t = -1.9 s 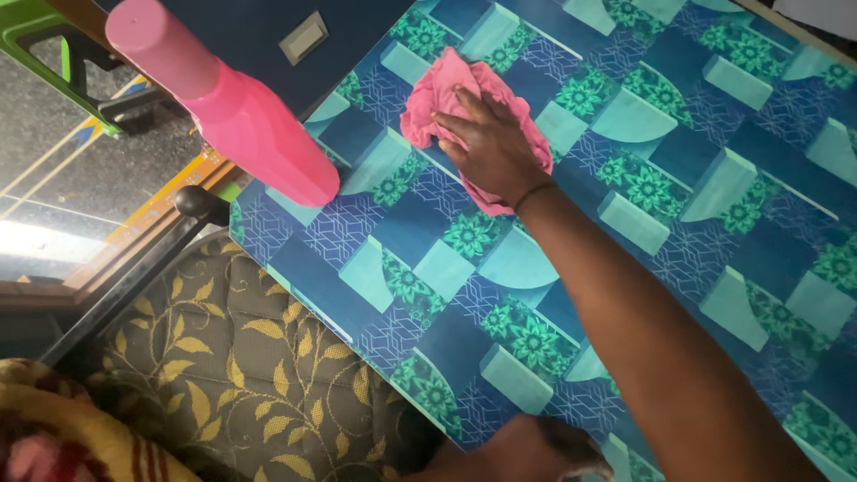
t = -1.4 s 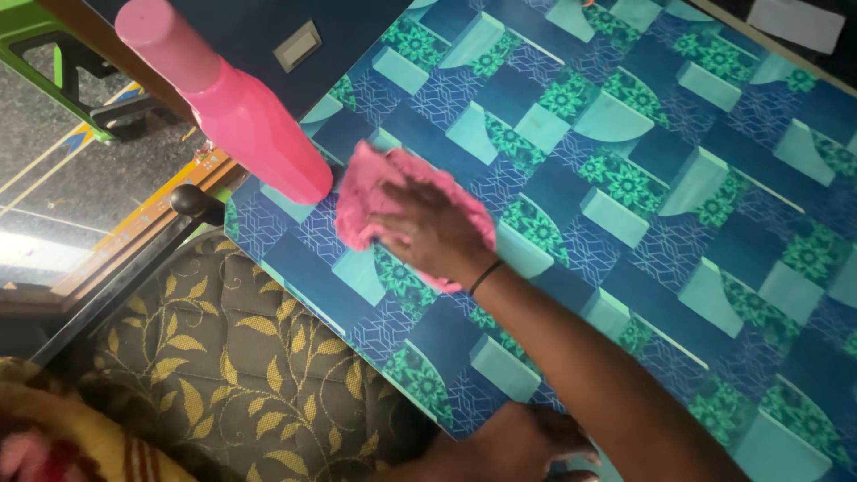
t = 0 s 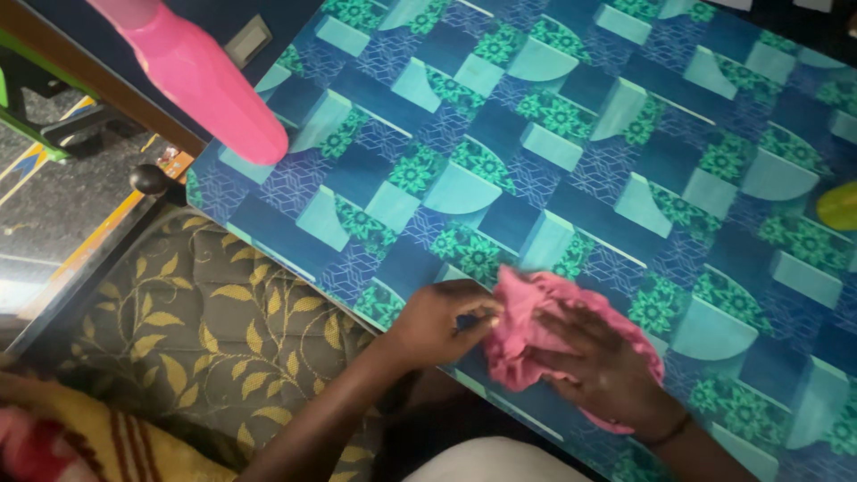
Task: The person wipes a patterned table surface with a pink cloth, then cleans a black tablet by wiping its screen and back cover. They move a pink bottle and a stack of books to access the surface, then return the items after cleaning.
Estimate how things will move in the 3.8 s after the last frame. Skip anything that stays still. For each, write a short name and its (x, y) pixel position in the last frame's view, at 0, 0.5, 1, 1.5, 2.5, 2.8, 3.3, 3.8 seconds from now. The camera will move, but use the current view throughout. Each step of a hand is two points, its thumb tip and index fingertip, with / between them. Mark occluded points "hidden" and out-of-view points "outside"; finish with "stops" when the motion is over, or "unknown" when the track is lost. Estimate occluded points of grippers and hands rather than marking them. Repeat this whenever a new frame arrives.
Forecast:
pink cloth: (556, 335) (573, 268) (552, 144) (541, 43) (672, 105) (656, 221) (635, 289) (649, 297)
left hand: (492, 322)/(497, 310) (491, 313)/(492, 304) (490, 310)/(493, 300) (496, 308)/(496, 295) (484, 306)/(489, 295) (489, 307)/(487, 298) (470, 307)/(473, 300) (304, 225)/(246, 201)
right hand: (548, 375)/(533, 353) (554, 298)/(544, 272) (535, 167)/(529, 146) (522, 61)/(520, 41) (644, 117)/(652, 94) (625, 237)/(629, 207) (596, 321)/(601, 287) (508, 301)/(510, 276)

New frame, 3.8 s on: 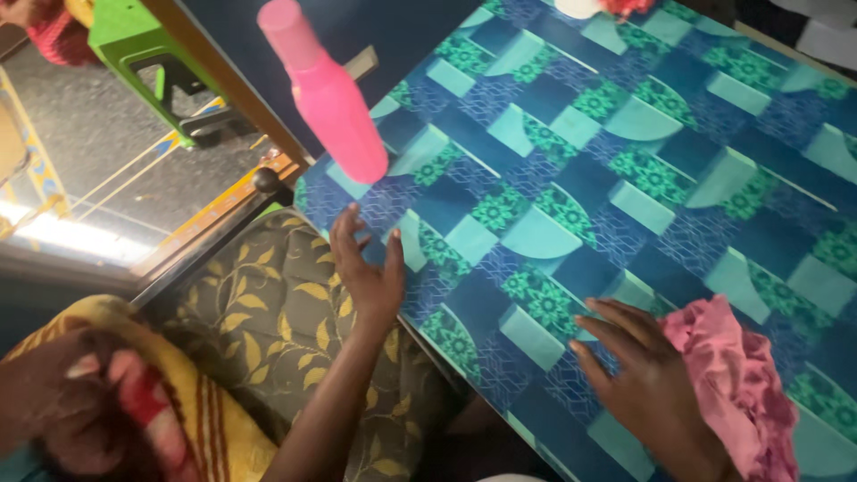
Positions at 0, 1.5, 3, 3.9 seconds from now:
pink bottle: (331, 104) (460, 115) outside outside
left hand: (395, 233)/(354, 203) (474, 187)/(434, 132) outside (841, 110)/(852, 57)
right hand: (576, 344)/(583, 320) (489, 190)/(513, 147) outside outside

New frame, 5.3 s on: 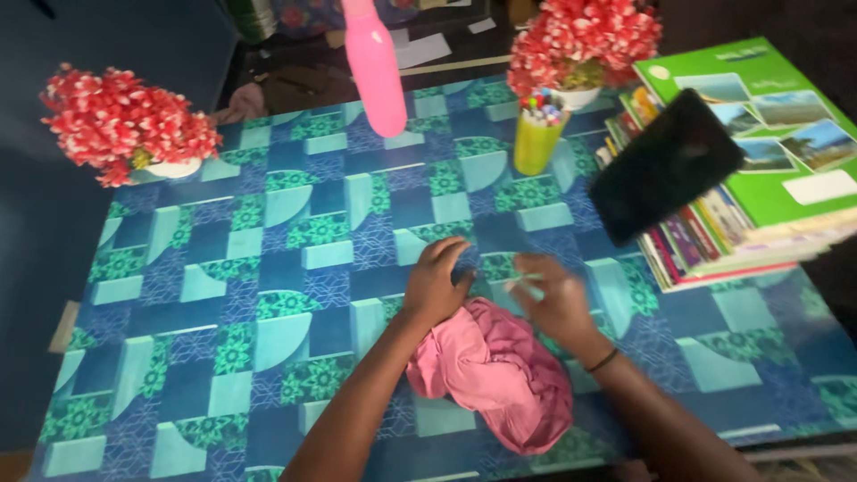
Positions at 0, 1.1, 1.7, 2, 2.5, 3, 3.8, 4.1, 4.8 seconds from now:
pink cloth: (493, 372) (493, 372) (493, 372) (493, 372) (493, 372) (499, 392) (486, 324) (455, 302) (457, 308)
black tablet: (664, 166) (670, 170) (618, 205) (579, 234) (432, 262) (391, 282) (408, 301) stops
left hand: (471, 273)/(466, 243) (608, 176)/(611, 156) (569, 218)/(564, 201) (528, 247)/(526, 222) (402, 275)/(401, 277) (370, 285)/(374, 292) (387, 295)/(376, 274) (380, 290)/(375, 273) (371, 295)/(348, 268)
right hand: (510, 285)/(517, 260) (614, 269)/(663, 224) (621, 259)/(649, 243) (599, 262)/(608, 253) (474, 284)/(477, 281) (466, 404)/(458, 361) (460, 307)/(458, 285) (415, 287)/(405, 264) (397, 318)/(379, 307)

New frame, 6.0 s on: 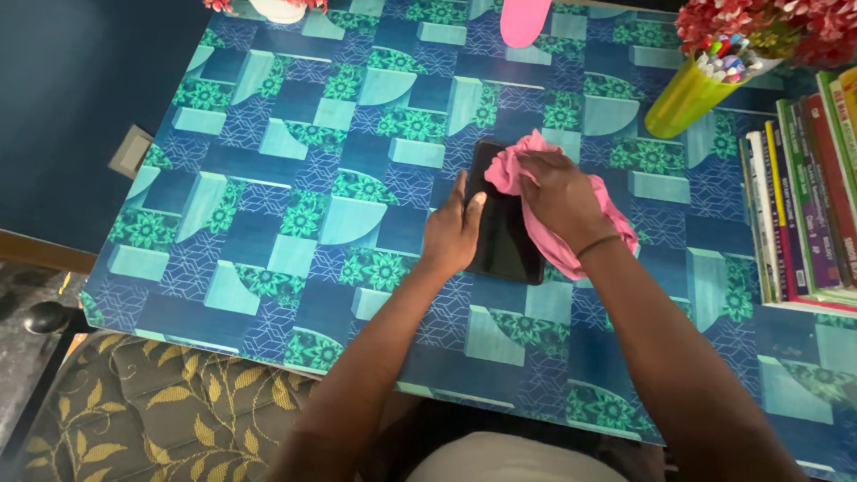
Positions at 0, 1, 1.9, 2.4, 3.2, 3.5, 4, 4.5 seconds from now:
pink cloth: (556, 214) (565, 234) (562, 282) (574, 232) (559, 230) (552, 259) (555, 304) (540, 299)
black tablet: (506, 214) (513, 203) (519, 200) (527, 201) (508, 194) (505, 190) (506, 183) (483, 169)
left hand: (480, 197)/(458, 169) (481, 205)/(464, 166) (482, 204)/(473, 170) (484, 207)/(478, 171) (478, 197)/(468, 170) (474, 193)/(465, 168) (470, 190)/(464, 166) (479, 214)/(466, 155)
right hand: (525, 177)/(519, 159) (549, 203)/(543, 185) (557, 241)/(566, 218) (580, 186)/(592, 160) (559, 179)/(579, 148) (550, 214)/(560, 195) (541, 263)/(545, 236) (520, 270)/(535, 237)

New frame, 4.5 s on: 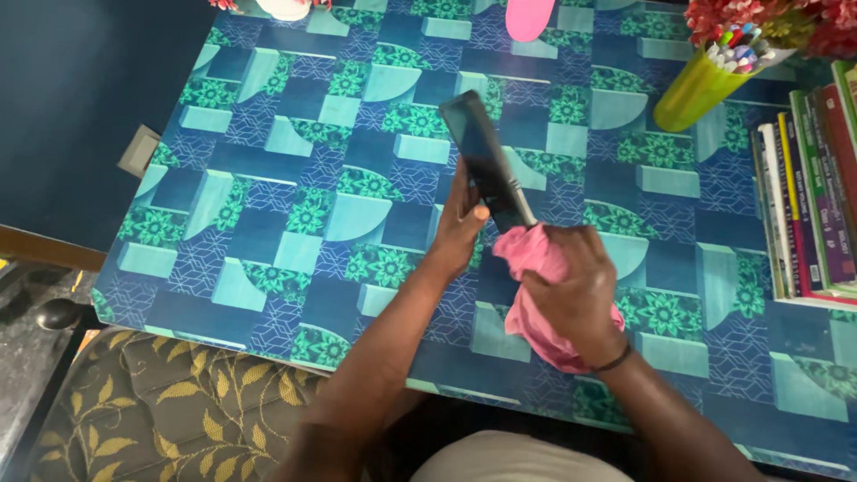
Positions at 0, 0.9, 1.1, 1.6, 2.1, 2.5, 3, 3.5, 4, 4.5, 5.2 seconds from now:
pink cloth: (546, 295) (552, 144) (505, 174) (490, 202) (520, 264) (537, 225) (561, 256) (558, 257) (564, 269) (575, 266) (572, 268)
black tablet: (487, 163) (478, 200) (473, 211) (490, 211) (489, 194) (490, 218) (479, 202) (492, 201) (477, 199) (483, 207) (483, 204)
left hand: (483, 209)/(470, 150) (420, 200)/(494, 168) (418, 195)/(486, 172) (433, 200)/(500, 182) (429, 198)/(513, 178) (439, 203)/(501, 195) (415, 195)/(502, 171) (432, 187)/(521, 174) (420, 184)/(507, 169) (428, 183)/(501, 172) (430, 183)/(498, 172)
right hand: (525, 266)/(539, 232) (552, 138)/(580, 95) (473, 211)/(473, 173) (505, 211)/(492, 193) (470, 293)/(454, 267) (535, 198)/(527, 174) (522, 272)/(521, 253) (487, 281)/(481, 253) (542, 288)/(534, 267) (544, 242)/(543, 213) (504, 303)/(493, 281)

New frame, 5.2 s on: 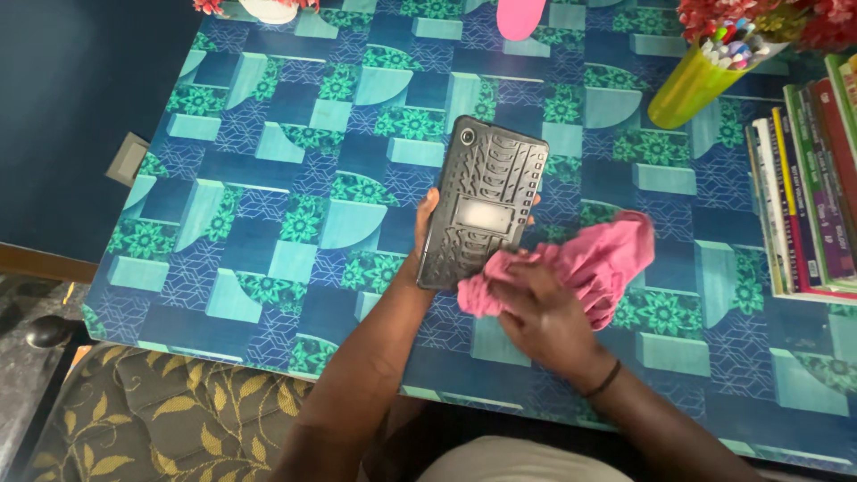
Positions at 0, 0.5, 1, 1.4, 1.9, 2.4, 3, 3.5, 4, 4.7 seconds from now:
pink cloth: (573, 270) (558, 253) (562, 258) (545, 254) (560, 252) (579, 252) (578, 259) (618, 247) (640, 251) (636, 254)
black tablet: (482, 208) (493, 224) (503, 208) (492, 249) (505, 218) (491, 212) (489, 213) (470, 209) (485, 208) (488, 210)
left hand: (429, 188)/(497, 176) (453, 206)/(503, 205) (444, 207)/(523, 209) (466, 214)/(516, 220) (448, 215)/(521, 216) (438, 198)/(514, 193) (433, 192)/(513, 184) (413, 189)/(495, 162) (455, 185)/(507, 173) (426, 181)/(520, 157)
right hand: (505, 307)/(494, 285) (540, 182)/(550, 149) (474, 287)/(475, 254) (504, 214)/(483, 193) (496, 256)/(474, 217) (517, 282)/(501, 260) (502, 300)/(488, 279) (573, 267)/(567, 242) (549, 276)/(563, 237) (554, 280)/(570, 240)

